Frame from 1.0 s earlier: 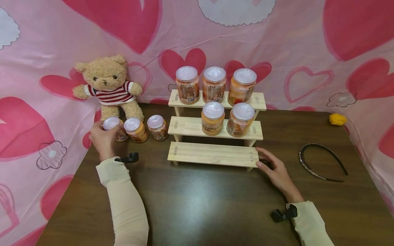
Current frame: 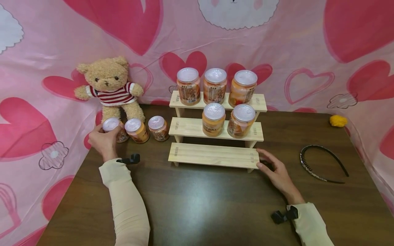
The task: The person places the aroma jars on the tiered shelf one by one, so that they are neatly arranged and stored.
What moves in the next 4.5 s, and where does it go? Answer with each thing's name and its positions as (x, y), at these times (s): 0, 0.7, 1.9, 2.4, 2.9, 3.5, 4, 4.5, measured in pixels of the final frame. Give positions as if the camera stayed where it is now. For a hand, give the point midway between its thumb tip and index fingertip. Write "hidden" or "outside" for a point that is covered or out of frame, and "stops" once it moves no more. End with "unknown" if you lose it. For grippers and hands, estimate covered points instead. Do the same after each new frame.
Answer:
pink-orange aroma jar with silver lid: (115, 130) (108, 128) (96, 120) (101, 118) (114, 115) (132, 113) (149, 114) (165, 114)
left hand: (113, 123) (105, 120) (89, 112) (95, 107) (110, 106) (128, 104) (145, 104) (163, 106)

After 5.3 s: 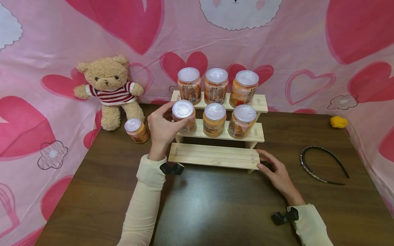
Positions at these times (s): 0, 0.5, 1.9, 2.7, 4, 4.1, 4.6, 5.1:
orange aroma jar with silver lid: (137, 131) (137, 131) (137, 131) (137, 131) (136, 130) (136, 130) (136, 130) (130, 123)
left hand: (185, 109) (186, 109) (176, 107) (128, 102) (133, 125) (133, 125) (133, 125) (126, 117)

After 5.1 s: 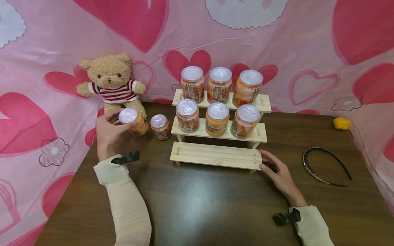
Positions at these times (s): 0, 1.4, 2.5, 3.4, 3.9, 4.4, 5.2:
orange aroma jar with silver lid: (134, 122) (155, 119) (210, 135) (228, 146) (230, 149) stops
left hand: (129, 115) (151, 112) (211, 131) (233, 142) (236, 148) stops

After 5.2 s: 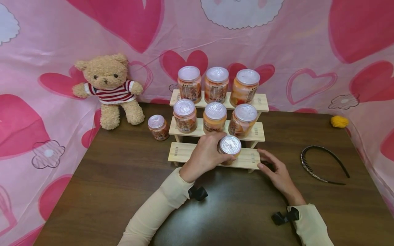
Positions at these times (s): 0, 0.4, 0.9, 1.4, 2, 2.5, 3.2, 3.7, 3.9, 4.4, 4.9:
left hand: (234, 149) (233, 148) (230, 147) (218, 133) (180, 113) (142, 103) (148, 113) (153, 120) (155, 122) stops

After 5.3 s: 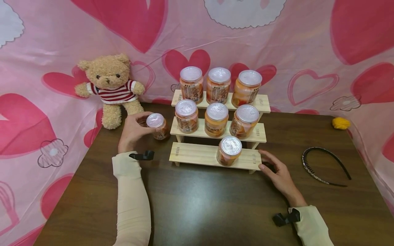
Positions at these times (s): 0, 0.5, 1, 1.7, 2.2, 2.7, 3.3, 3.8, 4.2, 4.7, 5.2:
pink-orange aroma jar with silver lid: (158, 126) (153, 125) (152, 127) (156, 130) (169, 136) (179, 140) (189, 143) (194, 146) (199, 148) stops
left hand: (155, 121) (151, 119) (147, 120) (152, 124) (167, 131) (177, 136) (188, 141) (194, 143) (199, 146) stops

